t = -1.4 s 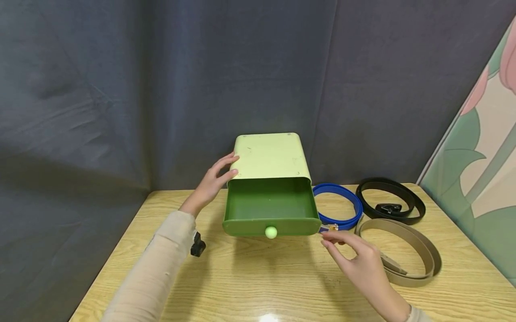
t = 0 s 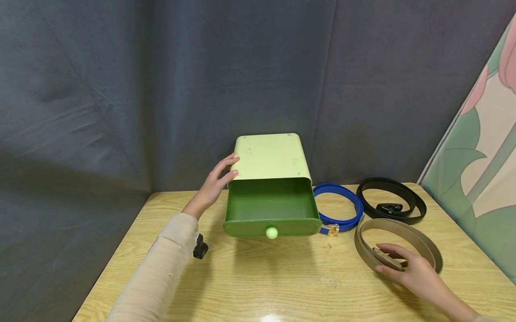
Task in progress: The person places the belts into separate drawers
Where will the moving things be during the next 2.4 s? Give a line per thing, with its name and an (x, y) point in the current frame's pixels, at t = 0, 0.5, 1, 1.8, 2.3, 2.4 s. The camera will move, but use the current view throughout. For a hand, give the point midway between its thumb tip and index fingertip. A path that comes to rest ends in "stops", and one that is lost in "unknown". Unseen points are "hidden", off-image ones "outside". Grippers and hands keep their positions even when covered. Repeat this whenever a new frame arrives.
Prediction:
tan webbing belt: (398, 250) (400, 249) (400, 245) (387, 236) (370, 224) (367, 222)
right hand: (381, 257) (383, 260) (398, 250) (402, 239) (388, 233) (386, 232)

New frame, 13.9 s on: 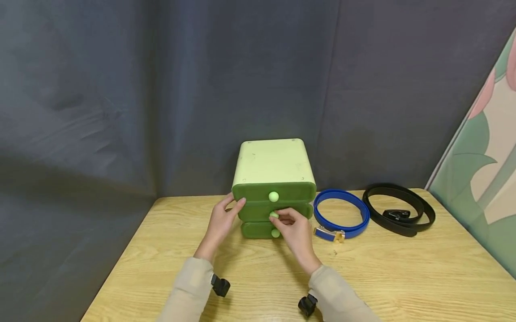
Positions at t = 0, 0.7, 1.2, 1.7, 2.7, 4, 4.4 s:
green drawer with round knob: (274, 211) (275, 217) (275, 224) (275, 231) (277, 245) stops
right hand: (277, 216) (278, 223) (278, 231) (279, 242) (282, 265) (290, 274) (315, 268)

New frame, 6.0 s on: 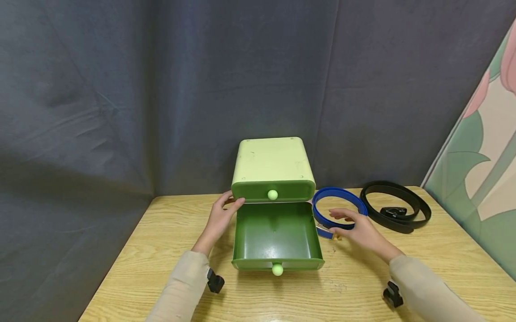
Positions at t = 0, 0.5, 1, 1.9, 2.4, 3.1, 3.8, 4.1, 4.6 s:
blue belt with gold buckle: (340, 211) (340, 211) (339, 212) (344, 216) (343, 218) (346, 225) (326, 235) (307, 236) (285, 236)
right hand: (335, 220) (332, 227) (331, 231) (340, 228) (349, 230) (355, 242) (336, 258) (319, 260) (294, 256)

